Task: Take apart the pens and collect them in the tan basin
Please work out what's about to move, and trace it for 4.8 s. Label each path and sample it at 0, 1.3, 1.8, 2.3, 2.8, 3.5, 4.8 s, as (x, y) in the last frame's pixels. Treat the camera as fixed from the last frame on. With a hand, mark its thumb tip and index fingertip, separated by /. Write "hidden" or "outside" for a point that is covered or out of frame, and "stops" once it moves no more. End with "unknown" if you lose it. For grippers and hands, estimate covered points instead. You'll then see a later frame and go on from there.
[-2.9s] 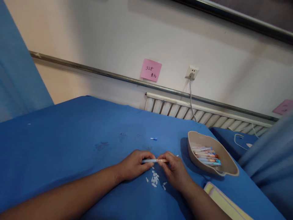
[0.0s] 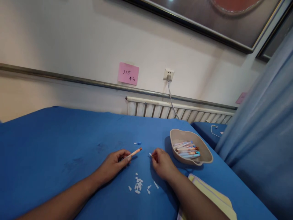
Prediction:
peach and orange pen: (131, 155) (134, 162) (133, 162) (134, 164) (136, 165) (179, 134) hidden
brown pen clicker: (152, 155) (148, 157) (148, 157) (148, 159) (150, 160) (192, 132) hidden
left hand: (133, 157)/(133, 159) (133, 165)/(135, 166) (133, 165)/(135, 166) (134, 166)/(135, 170) (135, 167)/(136, 171) (178, 137)/(175, 138) unknown
right hand: (155, 159)/(152, 157) (150, 156)/(150, 154) (150, 157)/(150, 155) (149, 156)/(149, 159) (153, 153)/(147, 165) (147, 153)/(144, 154) unknown

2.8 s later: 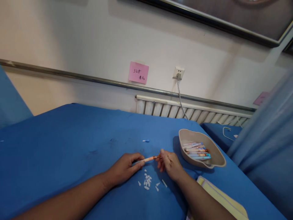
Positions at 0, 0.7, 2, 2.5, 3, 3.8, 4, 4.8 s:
peach and orange pen: (145, 160) (189, 133) hidden hidden hidden hidden hidden hidden
brown pen clicker: (158, 157) (201, 132) hidden hidden hidden hidden hidden hidden
light blue pen: hidden hidden hidden (208, 147) (192, 135) (137, 147) (138, 151) (145, 156)
blue pen clicker: (146, 141) (146, 141) (146, 141) (146, 141) (146, 141) (145, 142) (148, 143) (157, 154)
left hand: (145, 163)/(145, 166) (188, 136)/(184, 137) unknown
right hand: (162, 150)/(155, 161) (156, 150)/(152, 150) unknown

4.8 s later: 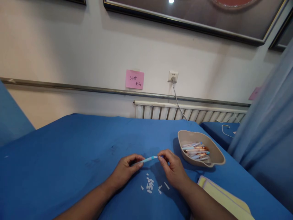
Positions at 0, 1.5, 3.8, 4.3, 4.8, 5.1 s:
left hand: (144, 164)/(145, 163) (149, 167)/(150, 169) (199, 147)/(195, 149) (137, 155)/(131, 165) (144, 149)/(145, 143) (137, 130)/(111, 104)
right hand: (161, 158)/(157, 158) (161, 157)/(160, 164) unknown

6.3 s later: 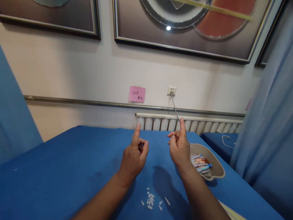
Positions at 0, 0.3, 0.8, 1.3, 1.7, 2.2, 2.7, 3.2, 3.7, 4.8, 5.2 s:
tan basin: (205, 162) (205, 162) (198, 160) (171, 157) (149, 154) (154, 153) (159, 149) (150, 145) (145, 139) (199, 156) (194, 158)
bunch of pastel pens: (201, 164) (201, 164) (196, 163) (170, 157) (149, 152) (150, 159) (147, 170) (144, 182) (149, 178) stops
left hand: (147, 144)/(138, 126) (154, 153)/(157, 146) (152, 166)/(154, 160) (147, 163)/(146, 158) (138, 157)/(140, 155) (139, 158)/(140, 148) (139, 161)/(140, 148) (134, 156)/(131, 142) (134, 153)/(137, 151) (142, 163)/(145, 162) (143, 164)/(145, 164)
right hand: (174, 137)/(183, 121) (162, 141)/(161, 132) (212, 161)/(213, 157) unknown

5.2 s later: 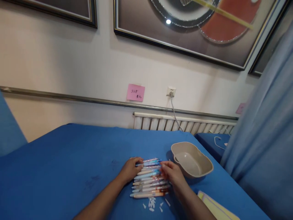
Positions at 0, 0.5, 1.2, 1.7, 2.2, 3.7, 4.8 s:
left hand: (143, 166)/(144, 166) (143, 165)/(145, 160) (144, 160)/(146, 160) (142, 157)/(143, 158) (141, 156)/(141, 161) (142, 157)/(142, 157) (139, 158)/(139, 158)
right hand: (162, 163)/(160, 164) (152, 166)/(152, 164) (154, 160)/(153, 165) (155, 158)/(154, 163) stops

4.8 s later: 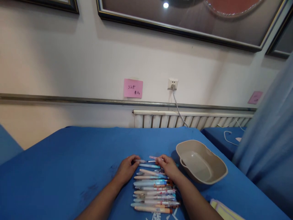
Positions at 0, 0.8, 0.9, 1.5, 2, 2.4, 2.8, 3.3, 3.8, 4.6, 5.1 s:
translucent pen grip section: (141, 161) (148, 155) stops
light blue patterned pen: (150, 166) (150, 166) (153, 161) (156, 155) (157, 156) (156, 156) (157, 157) (156, 158) (155, 157) (167, 152) (160, 155)
light blue pen grip section: (143, 165) (143, 165) (147, 163) (147, 159) stops
left hand: (140, 161)/(141, 161) (144, 160)/(146, 158) (144, 162)/(145, 160) (146, 160)/(147, 160) (148, 159)/(149, 157) (147, 158)/(148, 153) (147, 158)/(148, 153) (148, 159)/(150, 156) (149, 161)/(150, 153) (144, 158)/(145, 155) (144, 158)/(145, 157)
right hand: (158, 158)/(157, 163) (161, 161)/(159, 161) (161, 162)/(159, 163) (162, 153)/(160, 160) (158, 159)/(159, 161) (159, 159)/(159, 161) (158, 160)/(158, 161) (157, 162)/(156, 163) (157, 162)/(156, 163) (164, 154)/(162, 154) (159, 160)/(155, 156)

